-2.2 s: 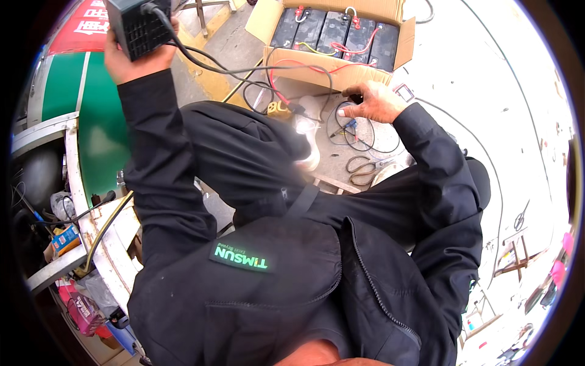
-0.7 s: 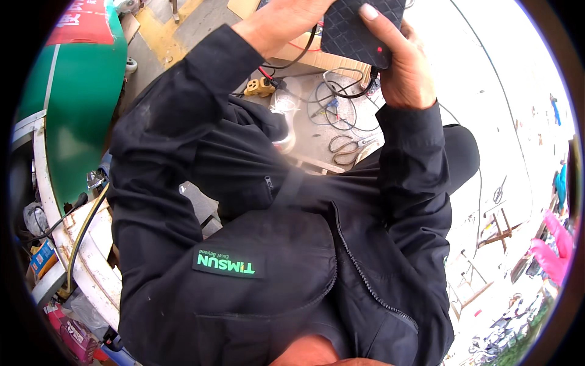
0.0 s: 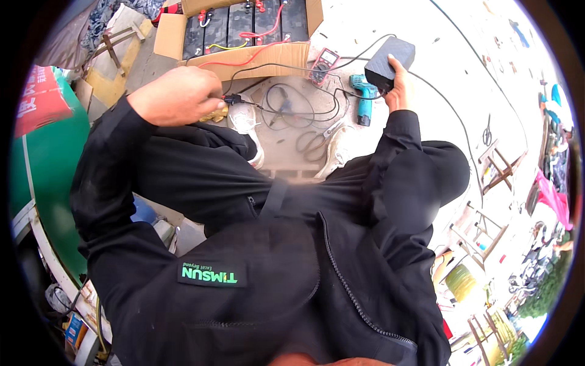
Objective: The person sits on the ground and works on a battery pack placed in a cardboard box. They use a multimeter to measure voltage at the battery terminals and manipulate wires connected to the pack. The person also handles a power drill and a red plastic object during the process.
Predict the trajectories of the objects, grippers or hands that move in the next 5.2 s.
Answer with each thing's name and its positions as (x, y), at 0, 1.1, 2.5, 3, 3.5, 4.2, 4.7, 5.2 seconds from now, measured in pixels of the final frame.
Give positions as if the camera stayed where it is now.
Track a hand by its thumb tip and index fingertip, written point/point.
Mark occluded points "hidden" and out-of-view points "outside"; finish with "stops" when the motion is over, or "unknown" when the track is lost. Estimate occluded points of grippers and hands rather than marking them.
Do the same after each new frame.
black battery charger: (389, 62) (348, 35) stops
roll of black electrical tape: hidden (373, 11) (297, 73) (305, 72) (298, 74) (279, 71) (277, 74) (283, 73)
left hand: (216, 106)/(213, 99) (293, 143)/(302, 127) (288, 82)/(297, 70) (296, 90)/(299, 79) (288, 87)/(299, 71) (269, 80)/(279, 74) (275, 85)/(278, 75) (278, 89)/(282, 78)
right hand: (391, 56)/(389, 59) (391, 6)/outside (307, 50)/(287, 62) (321, 48)/(303, 56) (312, 51)/(293, 59) (295, 73)/(296, 60) (296, 78)/(295, 71) (299, 75)/(301, 73)

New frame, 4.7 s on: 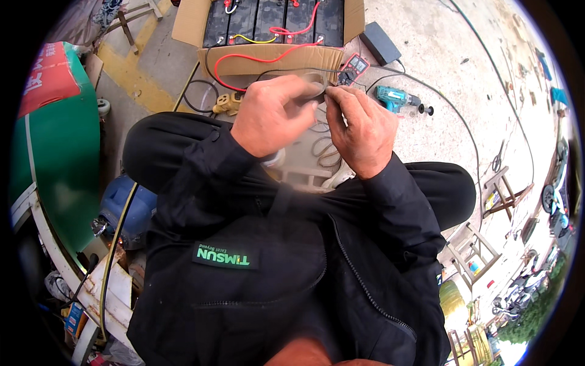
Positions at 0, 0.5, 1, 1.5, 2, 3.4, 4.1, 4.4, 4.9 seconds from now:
roll of black electrical tape: (314, 92) (319, 91) (320, 89) (323, 98) (311, 137) (296, 116) (320, 108) (316, 109) (319, 83)
black battery lead wire: (306, 70) (306, 70) (306, 70) (306, 70) (306, 70) (306, 70) (306, 70) (293, 86) (360, 111)
left hand: (310, 104)/(314, 93) (312, 109)/(318, 97) (310, 100)/(317, 89) (308, 108)/(316, 90) (302, 139)/(310, 130) (294, 104)/(293, 108) (266, 99)/(267, 92) (264, 96)/(262, 95) (270, 60)/(275, 64)
right hand: (333, 100)/(335, 95) (335, 95)/(338, 93) (364, 74)/(345, 76) (317, 110)/(330, 76) (309, 149)/(312, 142) (305, 116)/(299, 124) (318, 108)/(318, 110) (315, 108)/(313, 110) (329, 63)/(317, 61)

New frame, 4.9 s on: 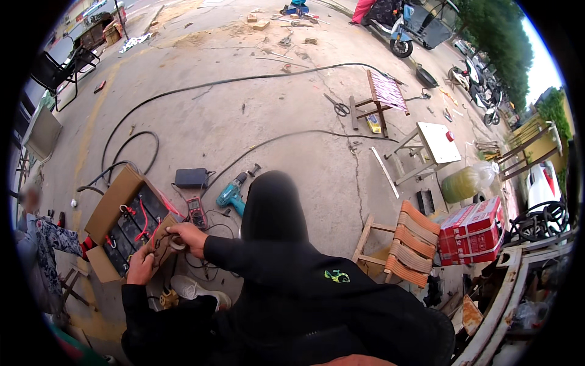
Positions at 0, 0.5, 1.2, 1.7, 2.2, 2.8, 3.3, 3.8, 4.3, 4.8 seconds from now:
roll of black electrical tape: (176, 242) (154, 225) hidden hidden (167, 224) hidden hidden hidden hidden hidden
black battery lead wire: (157, 245) (148, 235) (139, 209) (143, 193) (140, 230) (132, 243) stops
left hand: (150, 255)/(155, 254) (149, 251)/(152, 250) (150, 253)/(151, 250) (152, 226)/(153, 228) (158, 242)/(160, 239) (154, 244)/(155, 237) (154, 247)/(155, 240) (158, 247)/(156, 241) (156, 247)/(156, 238) (155, 248)/(156, 243)
right hand: (168, 228)/(164, 234) (151, 218)/(152, 224) (153, 226)/(153, 232) (157, 205)/(158, 212) (164, 214)/(162, 219) (171, 241)/(170, 241) (158, 244)/(159, 246) (160, 242)/(160, 242) stops

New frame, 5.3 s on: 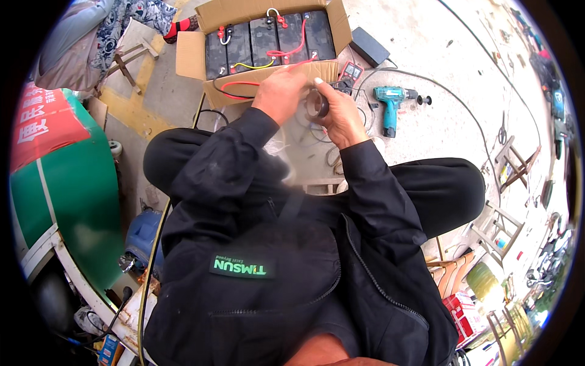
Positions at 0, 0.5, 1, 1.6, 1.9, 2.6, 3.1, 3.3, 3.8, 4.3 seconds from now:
roll of black electrical tape: (316, 103) (312, 78) (300, 87) (311, 75) (307, 73) (296, 83) (309, 89) (305, 73) (302, 78) hidden
black battery lead wire: (327, 84) (322, 79) (316, 81) (322, 82) (321, 85) (316, 83) (322, 86) (319, 78) (317, 78) (316, 83)
left hand: (301, 87)/(303, 83) (300, 86)/(299, 82) (293, 82)/(292, 76) (298, 89)/(297, 84) (299, 81)/(293, 83) (295, 80)/(292, 78) (295, 79)/(296, 74) (292, 80)/(297, 71) (298, 72)/(302, 80) (302, 80)/(295, 81)
right hand: (322, 82)/(311, 94) (307, 97)/(329, 65) (299, 94)/(301, 88) (326, 76)/(310, 80) (312, 105)/(308, 102) (306, 95)/(303, 87) (319, 81)/(304, 83) (322, 88)/(309, 80) (314, 88)/(320, 65) (306, 93)/(306, 85)

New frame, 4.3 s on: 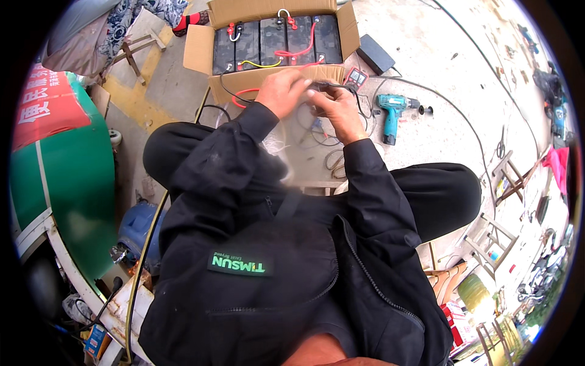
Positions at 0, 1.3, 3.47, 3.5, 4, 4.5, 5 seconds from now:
left hand: (307, 82)/(301, 82) (305, 88)/(305, 82) (303, 130)/(297, 127) (302, 131)/(296, 128) (306, 126)/(300, 129) (303, 123)/(301, 124) (304, 123)/(302, 121)
right hand: (311, 95)/(311, 86) (324, 89)/(329, 80) (367, 115)/(370, 117) (364, 113)/(368, 115) (306, 132)/(306, 124) (310, 131)/(305, 138) (305, 132)/(303, 129)

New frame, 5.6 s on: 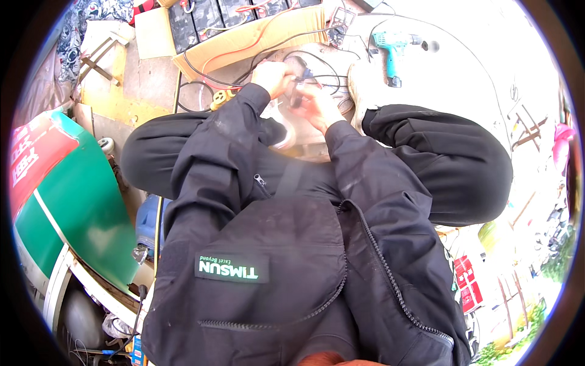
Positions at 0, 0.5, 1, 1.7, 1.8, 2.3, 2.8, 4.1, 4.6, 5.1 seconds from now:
roll of black electrical tape: (294, 95) hidden hidden hidden hidden hidden hidden (305, 82) (304, 74) hidden
thin black cable with blue connector: (306, 75) (303, 69) (300, 64) (303, 70) (300, 71) (295, 74) (291, 72) (301, 67) (308, 72) (306, 73)
left hand: (290, 77)/(291, 75) (291, 88)/(292, 84) (297, 75)/(288, 72) (299, 71)/(290, 74) (300, 72)/(290, 76) (292, 71)/(283, 68) (289, 73)/(286, 71) (286, 82)/(292, 79) (305, 72)/(293, 82) (303, 78)/(297, 84)
right hand: (300, 88)/(298, 83) (304, 70)/(301, 72) (301, 65)/(303, 64) (293, 81)/(290, 74) (291, 79)/(289, 75) (287, 92)/(286, 83) (290, 73)/(289, 74) (304, 63)/(301, 68) (311, 82)/(308, 74) (304, 86)/(302, 79)

